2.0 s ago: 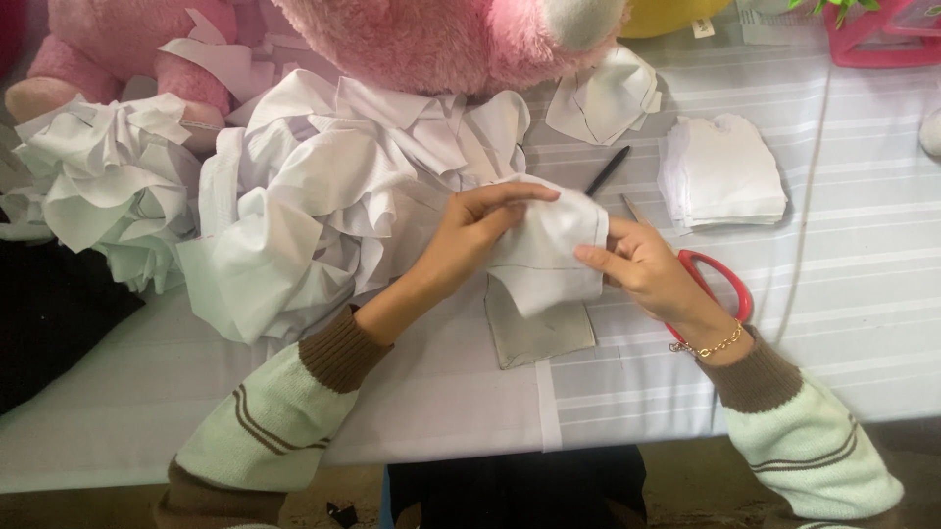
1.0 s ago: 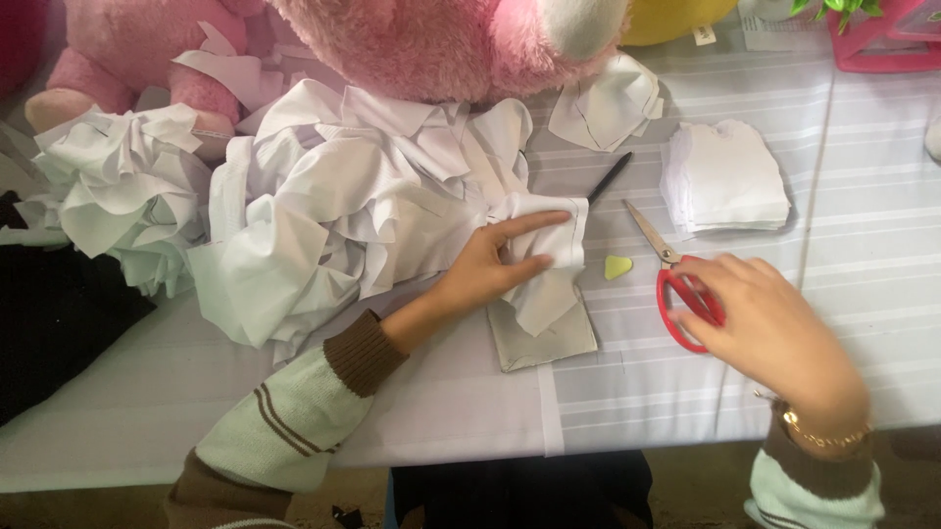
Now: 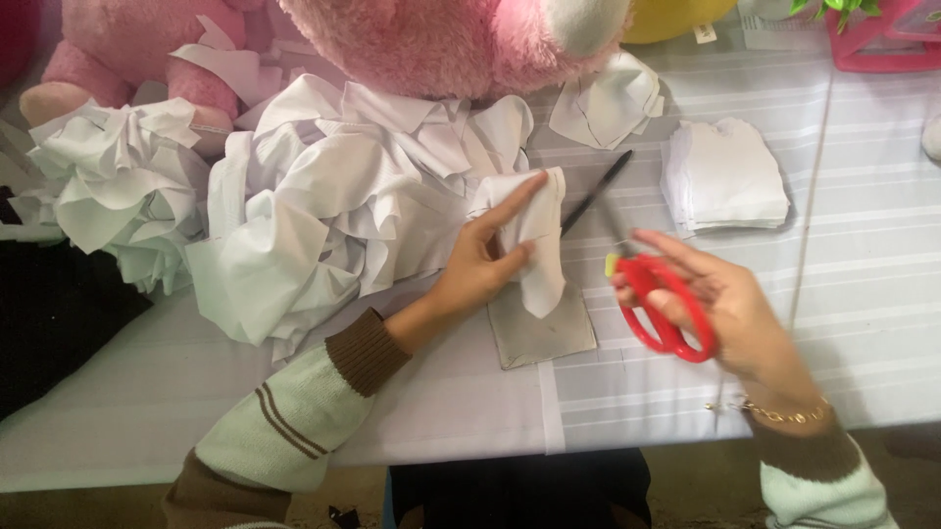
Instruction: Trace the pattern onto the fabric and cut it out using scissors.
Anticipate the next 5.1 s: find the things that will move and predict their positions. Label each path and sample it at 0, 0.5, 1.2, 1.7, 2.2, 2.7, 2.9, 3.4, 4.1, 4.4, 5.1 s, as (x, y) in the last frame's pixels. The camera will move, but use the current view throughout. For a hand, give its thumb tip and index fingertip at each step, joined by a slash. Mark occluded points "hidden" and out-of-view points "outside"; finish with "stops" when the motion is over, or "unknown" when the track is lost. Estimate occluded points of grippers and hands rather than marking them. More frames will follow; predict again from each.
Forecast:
red-handled scissors: (644, 279) (598, 264) (588, 280) stops
white fabric piece with traced outline: (526, 232) (507, 202) (518, 210) stops
left hand: (529, 244)/(540, 176) (492, 213)/(488, 125) (530, 220)/(509, 134) (529, 219)/(500, 136) (527, 210)/(498, 132) (537, 214)/(517, 144) (536, 214)/(516, 143) (533, 213)/(509, 144) (536, 213)/(510, 143) stops
right hand: (649, 301)/(635, 234) (620, 268)/(560, 260) (617, 283)/(548, 297) (592, 278)/(570, 313) (584, 272)/(580, 314) (584, 271)/(580, 313) (583, 268)/(582, 315) (580, 265)/(584, 318) (582, 261)/(586, 318) (580, 261)/(585, 319) (612, 253)/(581, 319)

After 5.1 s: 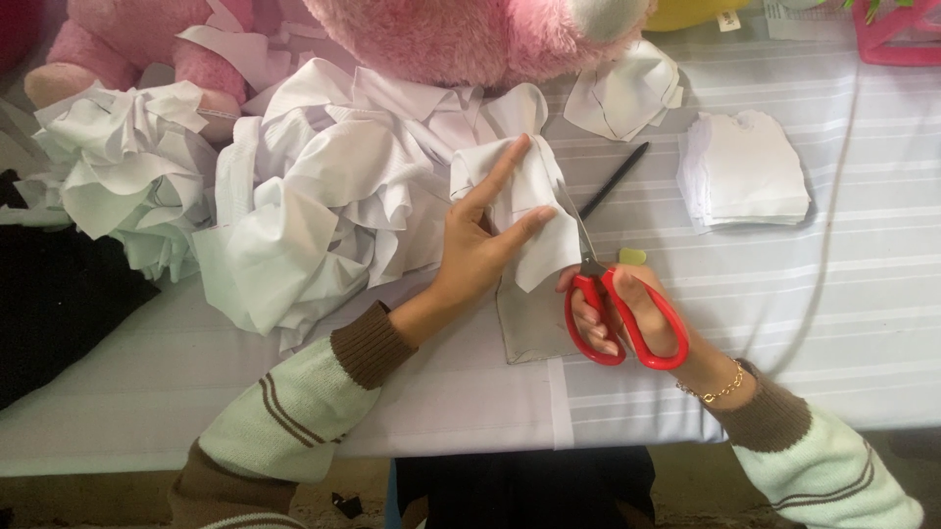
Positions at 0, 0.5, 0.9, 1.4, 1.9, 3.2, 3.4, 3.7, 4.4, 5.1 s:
white fabric piece with traced outline: (525, 200) (538, 213) (538, 212) (538, 212) (540, 212) stops
left hand: (550, 213)/(518, 131) (572, 245)/(540, 144) (572, 244)/(535, 143) (572, 244)/(535, 143) (573, 244)/(536, 144) (573, 250)/(551, 162) (570, 246)/(554, 165) (554, 237)/(543, 169) stops
right hand: (624, 252)/(589, 319) (630, 260)/(583, 318) (621, 265)/(588, 316) (609, 260)/(590, 315) (602, 257)/(594, 317) (616, 255)/(594, 320) (612, 255)/(599, 320) (625, 258)/(588, 318) (615, 262)/(583, 321) (602, 256)/(589, 316)

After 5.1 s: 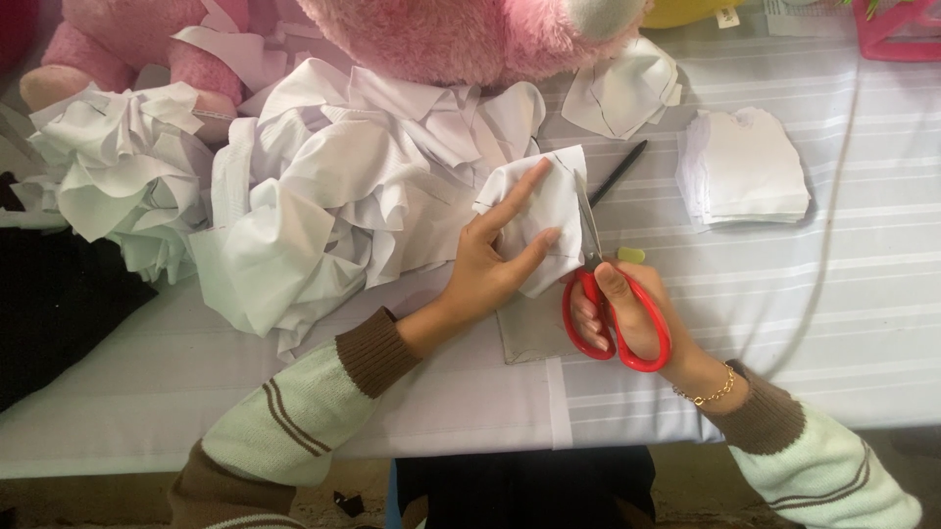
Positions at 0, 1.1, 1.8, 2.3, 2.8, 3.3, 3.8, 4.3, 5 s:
left hand: (557, 238)/(537, 163) (549, 238)/(534, 163) (550, 246)/(541, 164) (550, 244)/(539, 160) (551, 244)/(538, 160) (550, 246)/(539, 161) (555, 252)/(543, 160) (542, 221)/(518, 152) (569, 251)/(544, 169)
right hand: (600, 257)/(588, 317) (627, 264)/(586, 323) (612, 262)/(591, 324) (601, 257)/(591, 316) (600, 255)/(597, 317) (598, 259)/(598, 318) (621, 264)/(591, 327) (615, 264)/(580, 331) (614, 270)/(582, 328)

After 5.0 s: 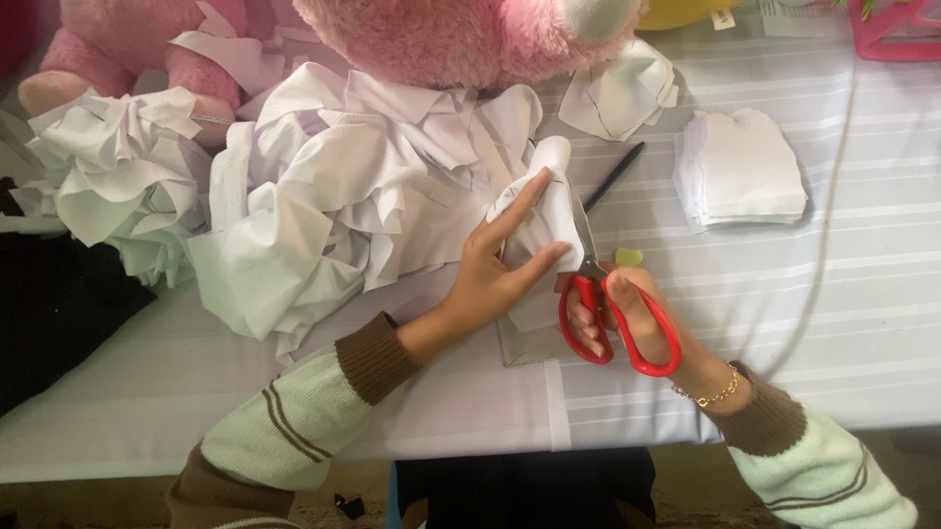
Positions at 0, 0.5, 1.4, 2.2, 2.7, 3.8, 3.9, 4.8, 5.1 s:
white fabric piece with traced outline: (541, 217) (543, 217) (546, 217) (522, 221) (537, 229) (531, 230) stops
left hand: (567, 250)/(542, 168) (559, 245)/(545, 177) (559, 247)/(544, 176) (536, 217)/(526, 164) (541, 243)/(551, 175) (549, 244)/(561, 170) (551, 243)/(561, 169) (550, 243)/(557, 165) (555, 234)/(553, 152)
right hand: (613, 269)/(582, 327) (615, 257)/(582, 320) (603, 253)/(591, 317) (612, 259)/(587, 329) (608, 274)/(579, 319) (606, 280)/(586, 323) (601, 281)/(585, 319) (595, 275)/(590, 315) (596, 266)/(592, 308)

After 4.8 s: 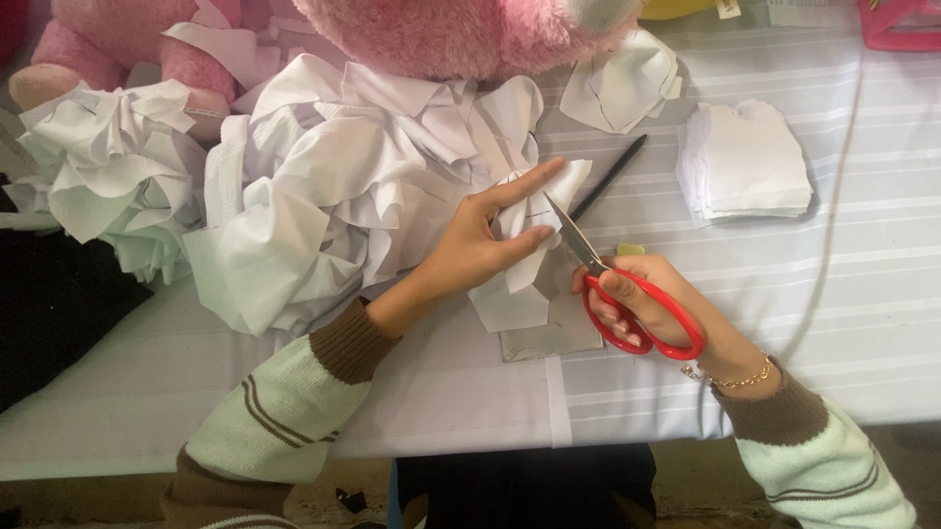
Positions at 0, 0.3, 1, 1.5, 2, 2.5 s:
left hand: (552, 236)/(559, 157) (557, 227)/(555, 144) (538, 200)/(550, 183) (550, 229)/(569, 185) (541, 241)/(574, 199) (541, 246)/(574, 202)
right hand: (597, 268)/(592, 308) (598, 260)/(594, 302) (614, 260)/(585, 288) (619, 282)/(574, 311) (611, 290)/(577, 310) (604, 288)/(580, 308)

